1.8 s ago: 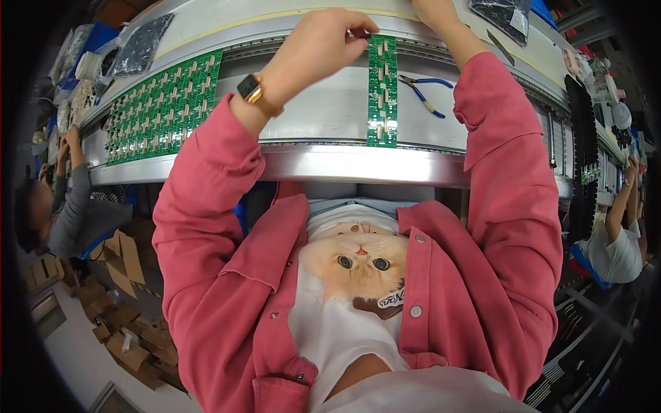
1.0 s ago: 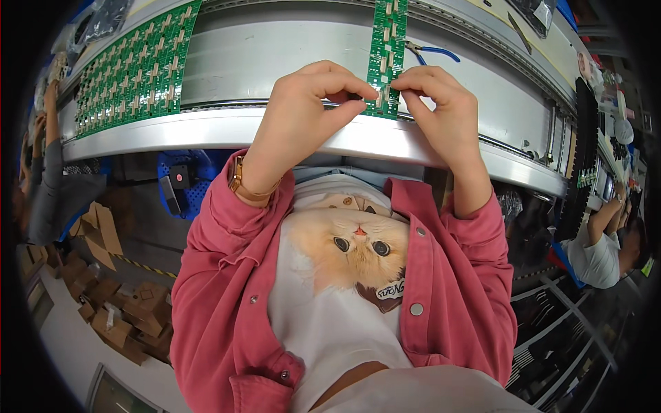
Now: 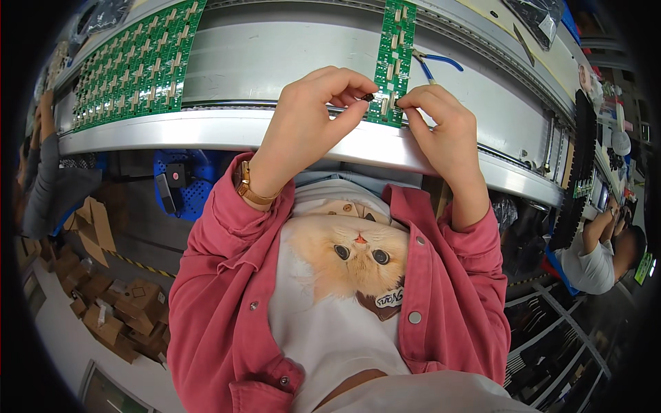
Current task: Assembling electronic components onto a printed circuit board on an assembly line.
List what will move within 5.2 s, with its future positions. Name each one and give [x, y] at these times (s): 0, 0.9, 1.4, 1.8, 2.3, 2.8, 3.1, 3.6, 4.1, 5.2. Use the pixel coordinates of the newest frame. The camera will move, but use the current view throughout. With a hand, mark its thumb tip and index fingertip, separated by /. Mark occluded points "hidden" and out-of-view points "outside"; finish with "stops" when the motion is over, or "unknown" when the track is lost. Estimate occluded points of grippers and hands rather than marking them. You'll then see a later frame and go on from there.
small black capacitor: hidden hidden hidden hidden hidden [427, 9] [433, 65] [412, 89] [402, 100] [408, 99]
left hand: [357, 108]/[371, 93] [331, 71]/[348, 51] [351, 86]/[368, 65] [382, 106]/[395, 95] [395, 113]/[400, 107] [387, 116]/[395, 108] [384, 21]/[377, 6] outside outside [378, 11]/[385, 6]
right hand: [412, 113]/[403, 104] outside outside outside outside [450, 19]/[447, 9] [456, 97]/[447, 75] [416, 123]/[409, 106] [422, 127]/[410, 118] [454, 83]/[445, 74]

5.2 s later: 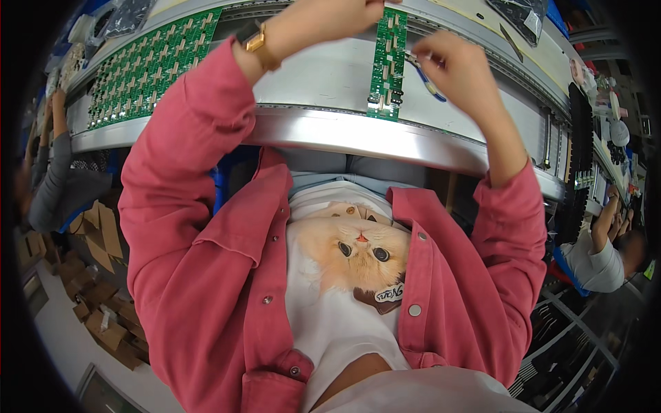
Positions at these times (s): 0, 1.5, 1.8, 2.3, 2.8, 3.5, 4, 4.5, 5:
small black capacitor: hidden hidden [420, 39] [404, 64] [402, 73] [409, 69] stops
small black capacitor: hidden hidden hidden hidden hidden [408, 12] [389, 59] stops
left hand: [362, 9]/[369, 7] [389, 107]/[394, 101] [383, 106]/[388, 96] outside outside [401, 18]/[410, 19] [390, 63]/[397, 59] [392, 65]/[397, 67] [392, 65]/[396, 62]
right hand: [426, 58]/[418, 53] [437, 42]/[433, 35] [437, 47]/[429, 38] [416, 70]/[408, 62] [414, 72]/[407, 69] outside outside outside outside

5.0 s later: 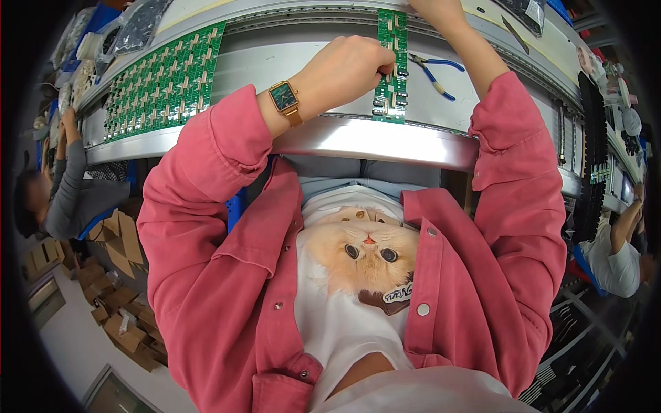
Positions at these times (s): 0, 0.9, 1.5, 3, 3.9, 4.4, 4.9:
left hand: [376, 73]/[379, 69] outside outside [372, 77]/[374, 74] outside outside outside
right hand: outside [412, 68]/[404, 64] [400, 64]/[394, 62] outside [409, 42]/[402, 38] [409, 53]/[401, 47] [408, 44]/[400, 39]

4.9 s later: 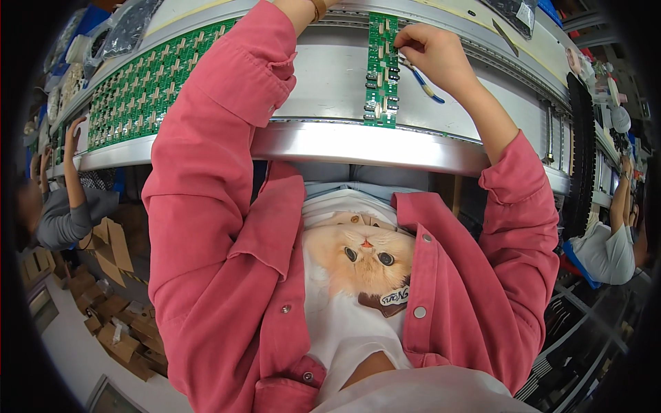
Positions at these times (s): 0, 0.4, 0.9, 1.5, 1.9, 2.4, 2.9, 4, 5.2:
small black capacitor: hidden hidden hidden [380, 22] [381, 43] stops
small black capacitor: hidden hidden hidden hidden hidden hidden [408, 6] [398, 40] [412, 36]
left hand: outside outside [369, 2]/[375, 4] [375, 28]/[379, 23] [378, 42]/[380, 37] [380, 45]/[379, 43] outside outside [386, 44]/[393, 41]
right hand: [406, 50]/[398, 45] [403, 52]/[395, 50] [411, 11]/[407, 9] outside outside outside [410, 13]/[400, 4] [411, 40]/[399, 36] outside

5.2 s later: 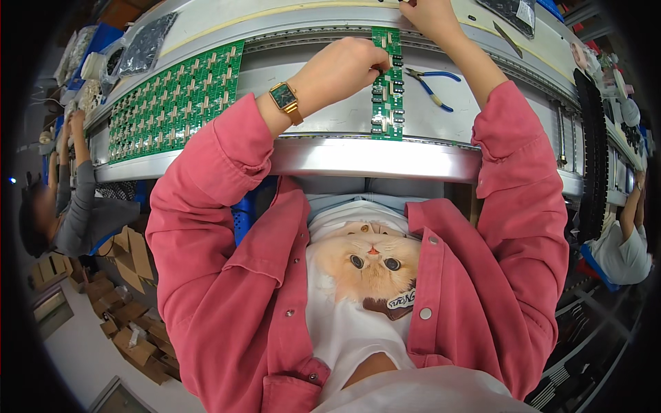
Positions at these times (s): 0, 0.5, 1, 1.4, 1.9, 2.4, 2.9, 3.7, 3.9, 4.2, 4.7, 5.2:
small black capacitor: hidden hidden hidden [401, 31] [403, 42] [401, 45] [401, 38] stops
small black capacitor: hidden hidden hidden hidden hidden [390, 3] [380, 19] [383, 36] stops
small black capacitor: hidden hidden hidden hidden hidden hidden hidden hidden outside [414, 10] [404, 26] [400, 31]
left hand: [375, 70]/[381, 66] [375, 72]/[378, 70] [373, 65]/[375, 61] outside outside [372, 3]/[375, 2] [373, 20]/[379, 19] [374, 37]/[374, 34] [378, 37]/[380, 34] [379, 28]/[382, 24] outside outside
right hand: [410, 14]/[406, 12] [408, 17]/[403, 11] [405, 23]/[399, 18] [407, 34]/[399, 29] [410, 43]/[401, 39] [411, 43]/[403, 41] [407, 3]/outside outside [412, 6]/outside [417, 17]/[413, 9] [414, 29]/[403, 24] [412, 30]/[400, 28]

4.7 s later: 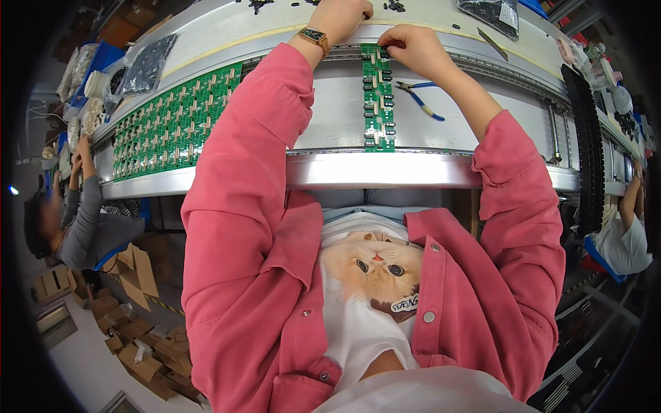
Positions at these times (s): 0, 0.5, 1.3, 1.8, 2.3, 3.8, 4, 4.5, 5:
narrow green circuit board: [378, 97] [378, 97] [378, 97] [378, 97] [378, 97] [378, 96] [468, 80] [603, 153] [602, 155]
small black capacitor: [367, 15] [356, 13] [352, 46] [359, 62] [364, 63] hidden hidden hidden hidden
left hand: [364, 15]/[364, 18] [348, 24]/[352, 19] [343, 51]/[348, 45] [351, 64]/[354, 61] [357, 64]/[359, 61] [320, 137]/[316, 127] [341, 131]/[337, 121] [413, 119]/[412, 113] [422, 123]/[421, 116]
right hand: [392, 49]/[382, 45] [391, 50]/[380, 49] [387, 49]/[378, 50] [386, 45]/[379, 46] [393, 48]/[388, 50] [369, 77]/[381, 36] [464, 59]/[479, 36] [609, 136]/[614, 150] [607, 138]/[613, 152]

